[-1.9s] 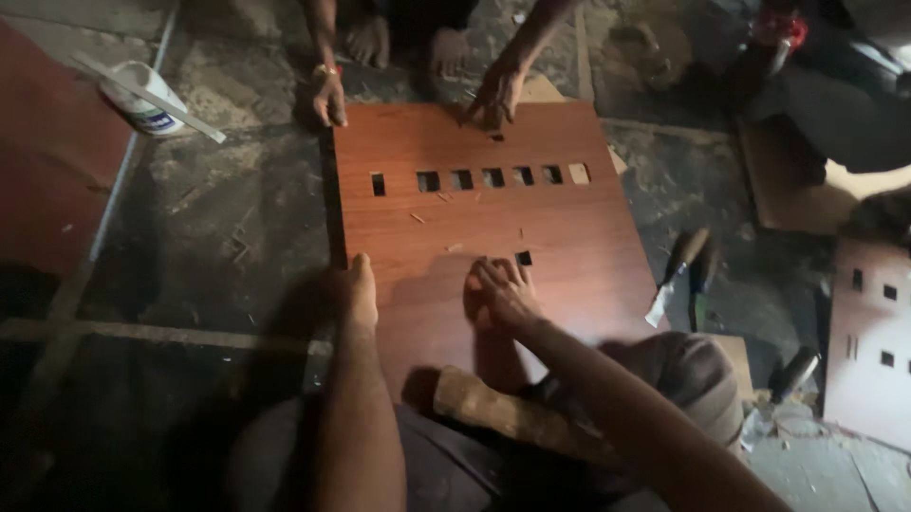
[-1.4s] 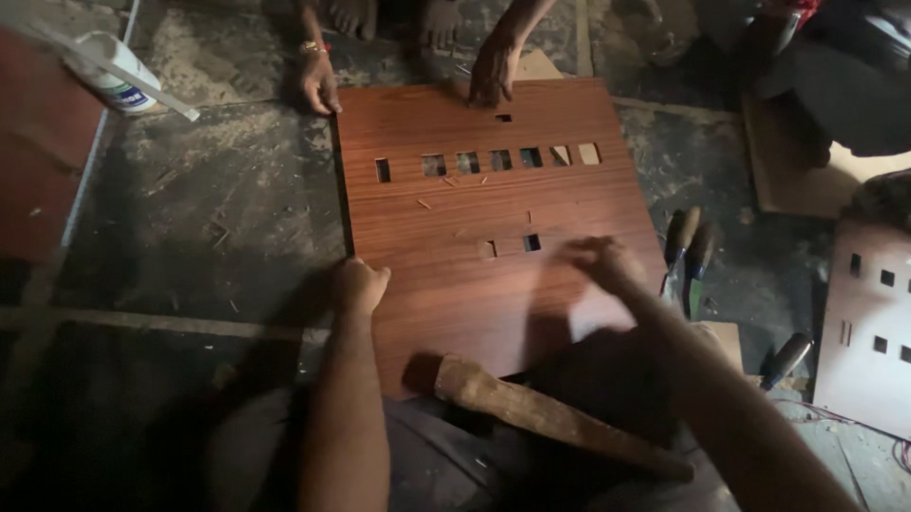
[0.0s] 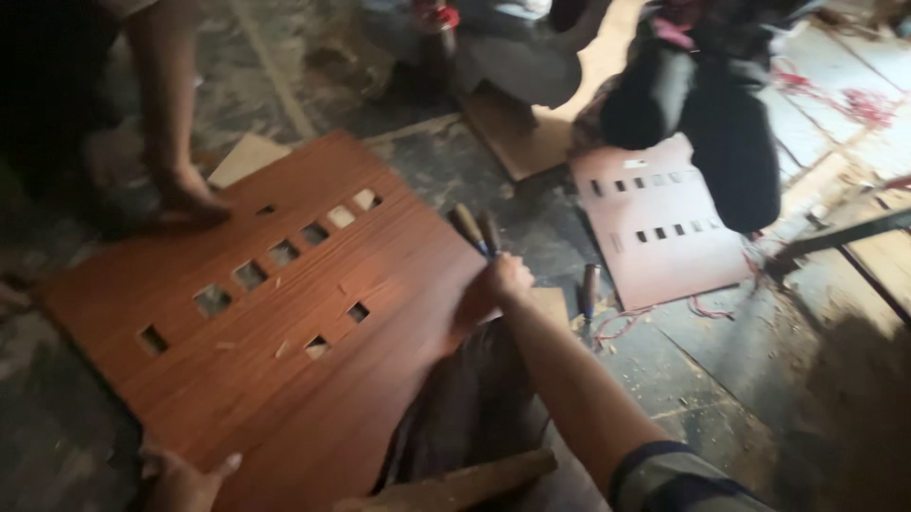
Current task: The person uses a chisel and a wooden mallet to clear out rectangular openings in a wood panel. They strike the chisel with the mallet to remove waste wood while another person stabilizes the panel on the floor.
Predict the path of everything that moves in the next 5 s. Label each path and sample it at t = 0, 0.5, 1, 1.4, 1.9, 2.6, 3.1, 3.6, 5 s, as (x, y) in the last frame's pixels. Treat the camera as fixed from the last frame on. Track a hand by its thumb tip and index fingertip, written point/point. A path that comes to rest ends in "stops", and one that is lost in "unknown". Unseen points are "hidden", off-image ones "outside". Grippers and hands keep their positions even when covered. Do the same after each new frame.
reddish-brown wood panel with cutouts: (278, 320) (300, 335) stops
wooden-handled chisel with blue collar: (480, 242) (442, 229) (185, 485) (120, 405) (147, 387) (149, 398) (165, 391) (208, 382) (228, 385)
wooden mallet: (453, 486) (453, 486) (453, 486) (424, 507) (414, 472) (419, 489) (414, 492) (403, 506) (313, 338)
left hand: (239, 442)/(157, 437) (200, 400)/(168, 399) (176, 414)/(191, 399) (169, 338)/(163, 356) (223, 333)/(217, 348) (235, 346)/(226, 364) (255, 358)/(240, 360) (278, 346)/(256, 365) (277, 362)/(267, 383)
right hand: (501, 262)/(503, 264) (461, 259)/(458, 255) (397, 459)/(390, 452) outside/(412, 479) (418, 509)/(419, 509) (409, 509)/outside outside outside (410, 447)/(403, 369)

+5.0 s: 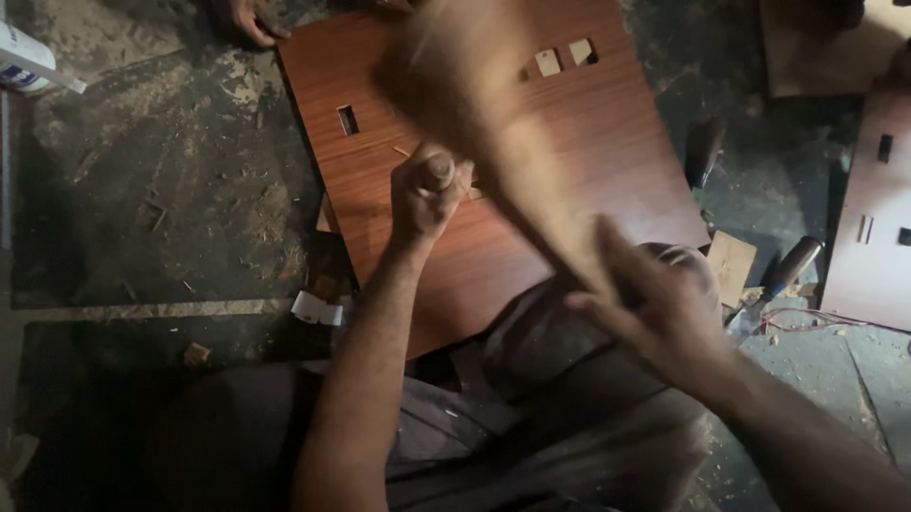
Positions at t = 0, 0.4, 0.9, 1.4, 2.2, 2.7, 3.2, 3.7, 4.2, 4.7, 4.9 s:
wooden-handled chisel with blue collar: (438, 172) (444, 171) (431, 157) (456, 162) (430, 157) (412, 154) (408, 167) (408, 169) (415, 165) (424, 154) (427, 143)
wooden mallet: (520, 156) (523, 175) (570, 244) (589, 232) (500, 197) (581, 240) (583, 242) (572, 238) (568, 232) (613, 162) (779, 159)
left hand: (462, 169)/(448, 185) (470, 171)/(461, 177) (465, 148)/(447, 158) (482, 155)/(466, 169) (476, 179)/(464, 189) (438, 125)/(419, 131) (414, 131)/(410, 152) (423, 135)/(414, 153) (432, 128)/(419, 149) (450, 126)/(432, 152) (457, 126)/(440, 145)
right hand: (588, 308)/(610, 230) (569, 294)/(607, 247) (594, 355)/(615, 293) (613, 356)/(626, 293) (557, 308)/(596, 231) (604, 350)/(628, 293) (607, 352)/(629, 299) (599, 352)/(621, 292) (598, 354)/(619, 288) (633, 329)/(660, 253) (724, 279)/(708, 257)

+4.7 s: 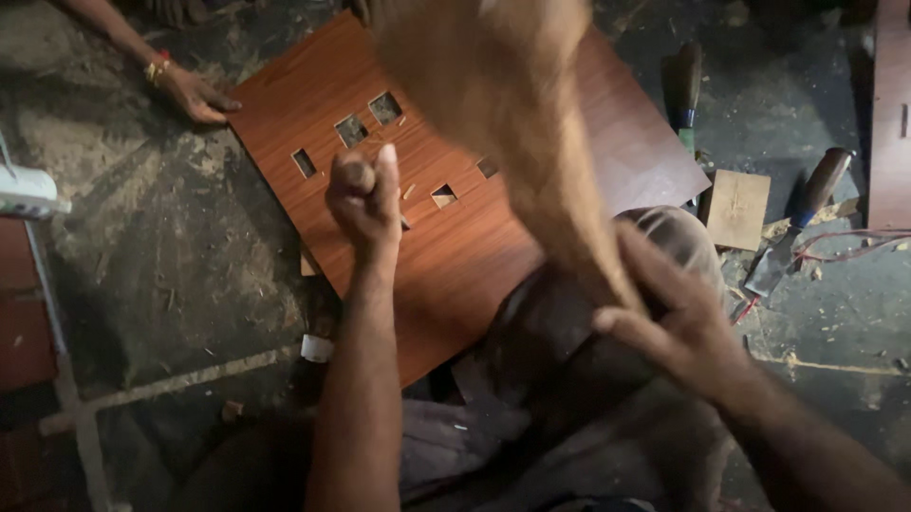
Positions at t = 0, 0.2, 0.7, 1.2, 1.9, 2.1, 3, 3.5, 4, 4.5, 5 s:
wooden-handled chisel with blue collar: (370, 186) (372, 174) (360, 195) (348, 217) (357, 194) (359, 174) (326, 170) (341, 167) (341, 162) (353, 159) (353, 161)
wooden mallet: (541, 149) (676, 123) (410, 169) (606, 200) (586, 172) (619, 116) (670, 216) (686, 214) (684, 217) (676, 216) (682, 210)
left hand: (386, 152)/(378, 182) (395, 148)/(385, 172) (400, 159)/(384, 171) (346, 189)/(347, 204) (366, 156)/(364, 177) (375, 148)/(371, 166) (336, 121)/(320, 133) (344, 118)/(346, 142) (357, 117)/(359, 139) (368, 117)/(366, 137) (367, 117)/(365, 136)
right hand: (599, 323)/(615, 233) (640, 275)/(632, 246) (508, 256)/(527, 174) (640, 299)/(646, 244) (623, 298)/(625, 226) (572, 283)/(580, 197) (695, 309)/(695, 255) (711, 310)/(704, 257) (704, 312)/(699, 258) (702, 308)/(695, 252) (707, 311)/(702, 251)

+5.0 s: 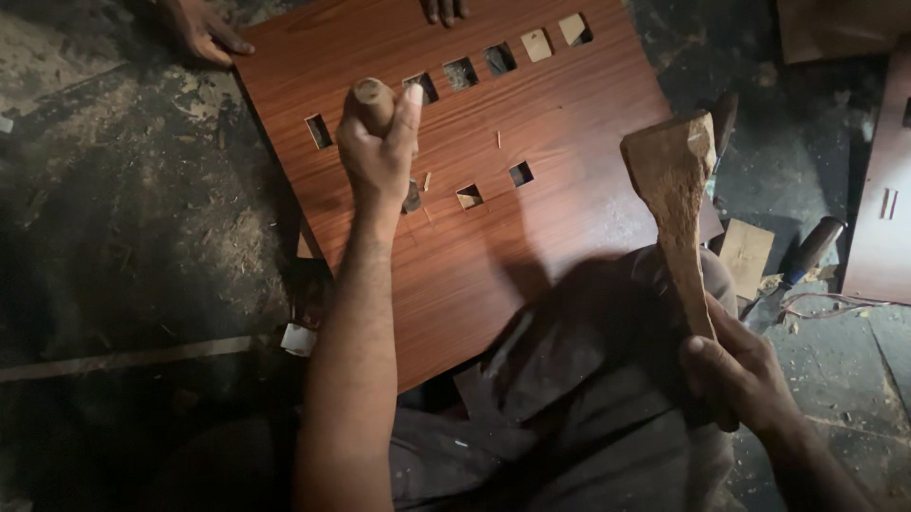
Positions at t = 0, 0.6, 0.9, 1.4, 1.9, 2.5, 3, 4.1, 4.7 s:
wooden-handled chisel with blue collar: (387, 135) (383, 124) (382, 114) (395, 106) (392, 107) (397, 113) (402, 119) (431, 159) (401, 150)
wooden mallet: (682, 245) (543, 156) (442, 92) (560, 103) (570, 107) (452, 133) (536, 285) (526, 294) hidden
left hand: (414, 94)/(404, 113) (412, 93)/(396, 112) (413, 101)/(397, 120) (431, 95)/(406, 128) (422, 95)/(407, 116) (422, 111)/(411, 117) (450, 112)/(424, 112) (466, 147)/(440, 159) (437, 140)/(423, 154)
right hand: (695, 340)/(692, 285) (725, 285)/(725, 221) (525, 211)/(549, 129) (608, 240)/(607, 158) (614, 237)/(617, 145) (530, 255)/(547, 184) (572, 354)/(557, 329) (559, 354)/(549, 323) (698, 303)/(694, 254)

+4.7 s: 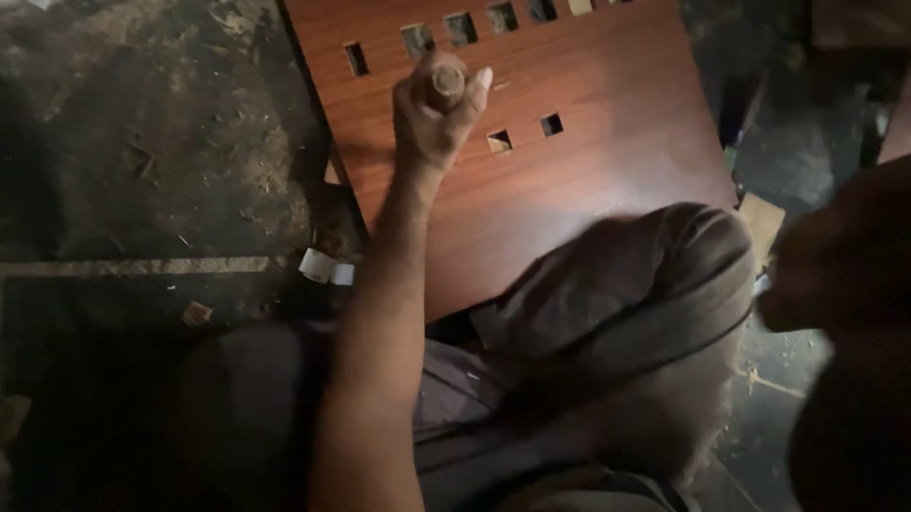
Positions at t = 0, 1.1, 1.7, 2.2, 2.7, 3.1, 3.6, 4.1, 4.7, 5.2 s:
wooden-handled chisel with blue collar: (446, 85) (452, 87) (448, 91) (444, 90) (439, 89) (460, 84) (483, 103) (435, 86) (442, 70) (451, 83)
wooden mallet: hidden (581, 217) (613, 190) (478, 120) (616, 197) (773, 165) (638, 153) (684, 166) (752, 155) (570, 112)
left hand: (485, 79)/(466, 93) (493, 83)/(469, 98) (487, 88)/(464, 106) (471, 104)/(460, 119) (482, 78)/(461, 98) (505, 91)/(479, 113) (508, 101)/(493, 107) (481, 80)/(458, 103) (488, 69)/(458, 94) (494, 73)/(476, 86)
right hand: (732, 258)/(732, 214) (606, 300)/(600, 265) (636, 295)/(636, 276) (562, 231)/(595, 151) (626, 319)/(657, 251) (698, 312)/(702, 268) (571, 242)/(611, 165) (655, 302)/(679, 232) (686, 302)/(687, 263) (597, 245)/(633, 178)

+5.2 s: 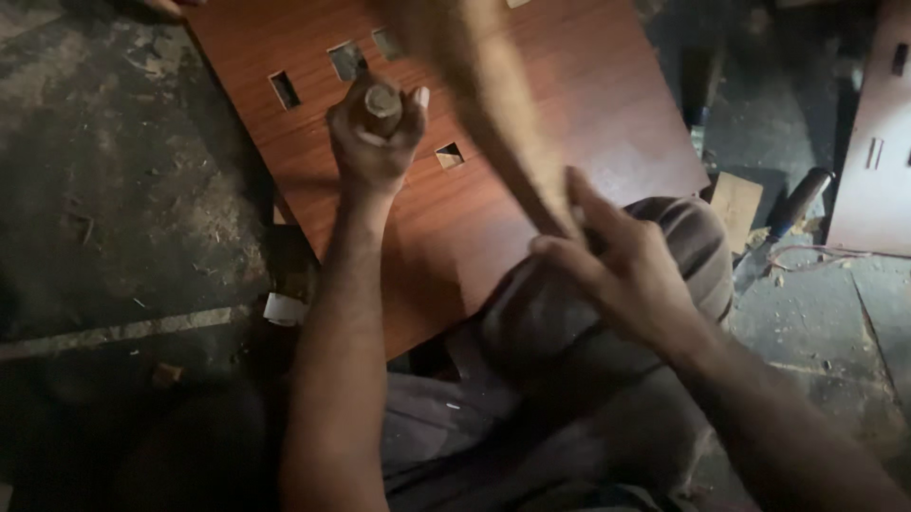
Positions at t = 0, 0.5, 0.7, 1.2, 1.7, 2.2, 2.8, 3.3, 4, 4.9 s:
wooden-handled chisel with blue collar: (382, 105) (370, 122) (366, 114) (362, 117) (381, 112) (376, 127) (354, 99) (377, 134) (340, 109) (362, 106)
wooden mallet: (501, 121) (523, 178) (537, 234) (533, 241) (536, 238) (532, 214) (526, 181) (659, 126) (536, 225) hidden
left hand: (423, 89)/(408, 104) (412, 98)/(385, 125) (394, 95)/(383, 118) (403, 94)/(389, 118) (420, 106)/(402, 127) (409, 110)/(392, 131) (391, 86)/(381, 109) (409, 112)/(394, 135) (347, 83)/(325, 77) (409, 87)/(385, 117)
right hand: (545, 253)/(578, 177) (550, 280)/(548, 229) (557, 290)/(543, 265) (555, 287)/(538, 288) (552, 288)/(536, 289) (600, 242)/(612, 213) (572, 304)/(594, 229) (621, 295)/(610, 260) (562, 306)/(549, 267) (671, 270)/(661, 203)

